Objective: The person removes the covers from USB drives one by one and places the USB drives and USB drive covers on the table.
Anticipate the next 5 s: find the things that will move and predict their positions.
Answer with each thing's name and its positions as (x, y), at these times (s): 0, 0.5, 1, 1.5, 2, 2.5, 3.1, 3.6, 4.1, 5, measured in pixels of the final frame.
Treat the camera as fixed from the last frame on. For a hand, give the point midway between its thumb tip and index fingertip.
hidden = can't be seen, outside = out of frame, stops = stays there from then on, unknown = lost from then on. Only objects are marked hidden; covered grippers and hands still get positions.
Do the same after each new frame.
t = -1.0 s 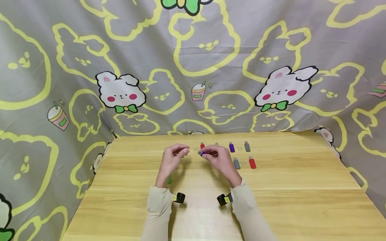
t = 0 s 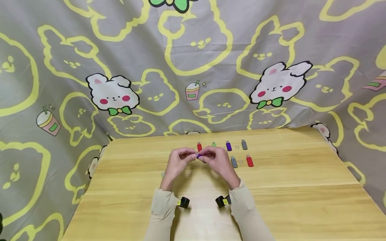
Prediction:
purple USB drive: (200, 156) (199, 157) (199, 157) (211, 154) (218, 159) (218, 165) stops
clear USB drive cover: (197, 155) (196, 155) (196, 156) (183, 151) (185, 152) (188, 153) (198, 156) (211, 162) stops
left hand: (197, 155) (196, 156) (196, 157) (183, 152) (185, 153) (189, 154) (199, 158) (212, 162) (213, 161) (181, 146)
right hand: (199, 157) (198, 158) (198, 158) (211, 155) (217, 156) (217, 161) (219, 160) (225, 150) (229, 150) (223, 149)

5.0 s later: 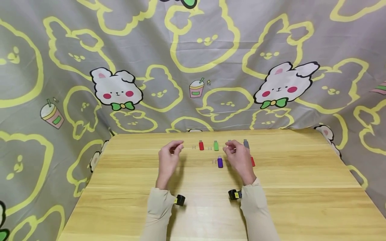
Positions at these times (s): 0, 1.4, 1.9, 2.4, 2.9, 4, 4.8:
green USB drive: hidden (165, 176) (170, 173) (189, 162) (202, 154) (201, 154) (213, 152)
clear USB drive cover: hidden (164, 171) (168, 172) (187, 162) (200, 152) (199, 153) (180, 148)
left hand: (183, 144) (137, 148) (142, 148) (165, 146) (186, 149) (199, 153) (179, 148)
right hand: (225, 148) (164, 173) (170, 176) (188, 164) (202, 154) (201, 155) (211, 153)

